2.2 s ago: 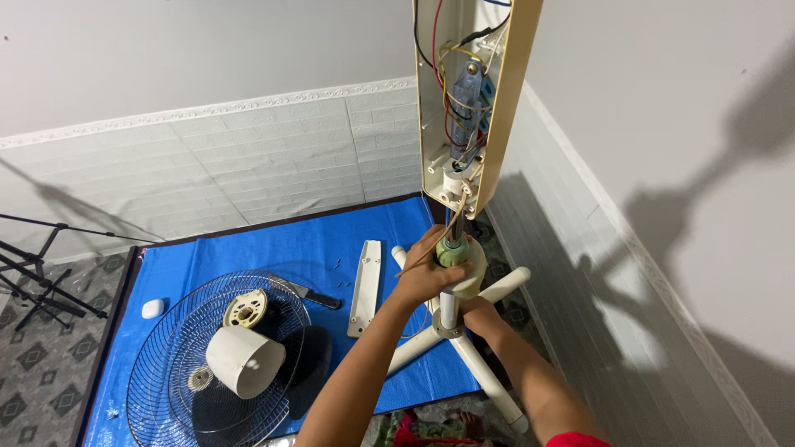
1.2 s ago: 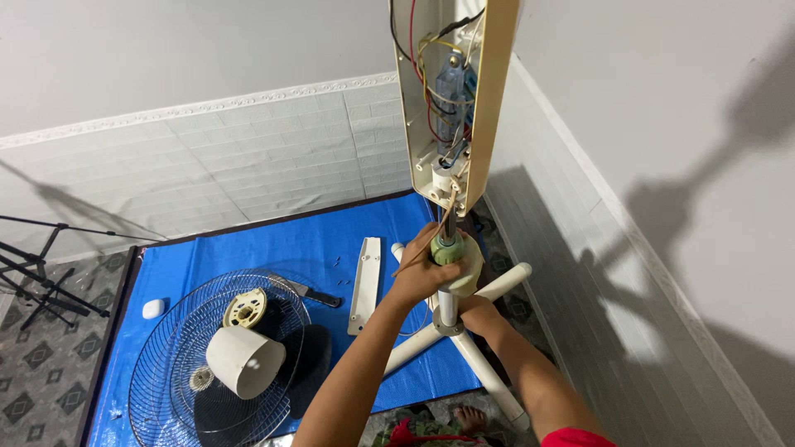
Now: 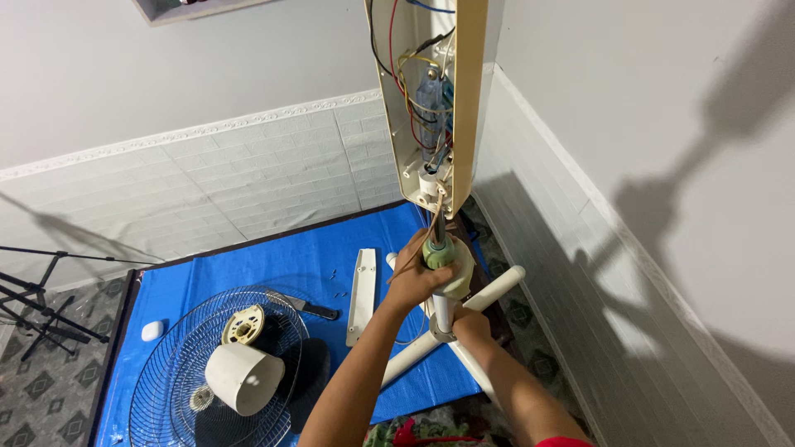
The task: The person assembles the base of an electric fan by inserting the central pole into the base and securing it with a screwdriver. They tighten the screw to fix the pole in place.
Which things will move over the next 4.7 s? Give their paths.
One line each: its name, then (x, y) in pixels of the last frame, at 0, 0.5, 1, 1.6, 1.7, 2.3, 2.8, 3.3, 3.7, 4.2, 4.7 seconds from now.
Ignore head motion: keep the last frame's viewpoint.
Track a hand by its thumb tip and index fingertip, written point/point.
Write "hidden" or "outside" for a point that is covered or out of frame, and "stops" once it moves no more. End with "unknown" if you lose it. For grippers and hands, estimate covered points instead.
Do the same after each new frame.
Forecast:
left hand: (458, 267)/(452, 241) (459, 269)/(454, 243) (457, 270)/(452, 240) (456, 267)/(450, 239) (456, 266)/(450, 233) (460, 259)/(451, 228) (471, 258)/(456, 223) (461, 251)/(445, 221) (461, 249)/(445, 220) (467, 251)/(454, 220) (466, 255)/(453, 221)
right hand: (453, 316)/(452, 316) (449, 314)/(447, 317) (455, 320)/(452, 315) (452, 312)/(449, 313) (454, 308)/(450, 309) (452, 303)/(453, 304) (452, 309)/(455, 305) (461, 324)/(466, 326) (463, 323)/(465, 324) (457, 320)/(458, 317) (456, 316)/(456, 312)

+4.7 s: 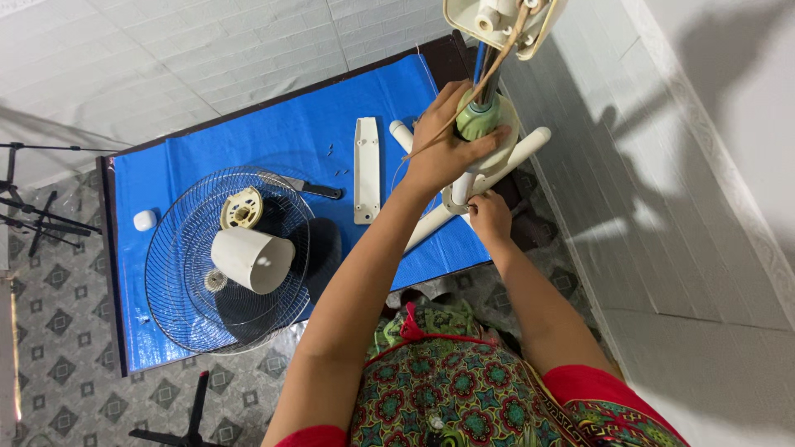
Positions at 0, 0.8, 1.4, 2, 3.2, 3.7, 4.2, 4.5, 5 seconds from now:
cream pedestal fan stand: (479, 112) (475, 107) (473, 109) (474, 109) (472, 107) (474, 108) (471, 109) (468, 109) (463, 111)

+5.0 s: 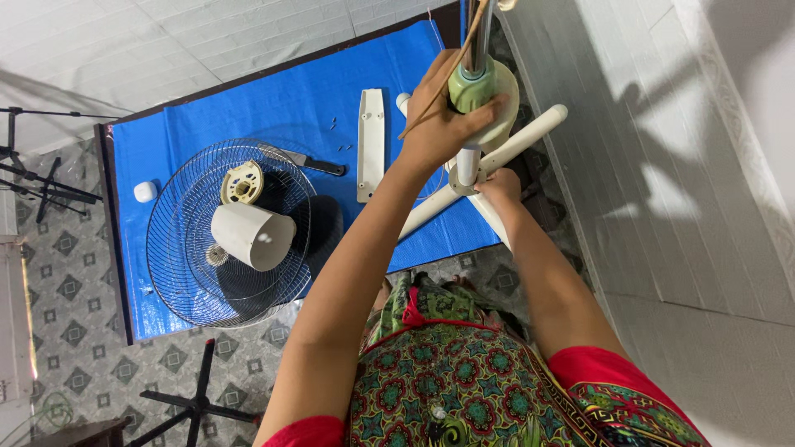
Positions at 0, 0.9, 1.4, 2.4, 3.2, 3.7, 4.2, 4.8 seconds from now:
left hand: (505, 104)/(483, 64) (508, 103)/(486, 62) (511, 107)/(491, 59) (505, 121)/(487, 69) (507, 119)/(492, 81) (511, 119)/(494, 83) (509, 117)/(494, 81) (510, 125)/(498, 78)
right hand: (473, 185)/(482, 180) (483, 181)/(485, 173) (473, 189)/(473, 186) (475, 193)/(475, 193) (466, 193)/(471, 191) (468, 191)/(471, 191) stops

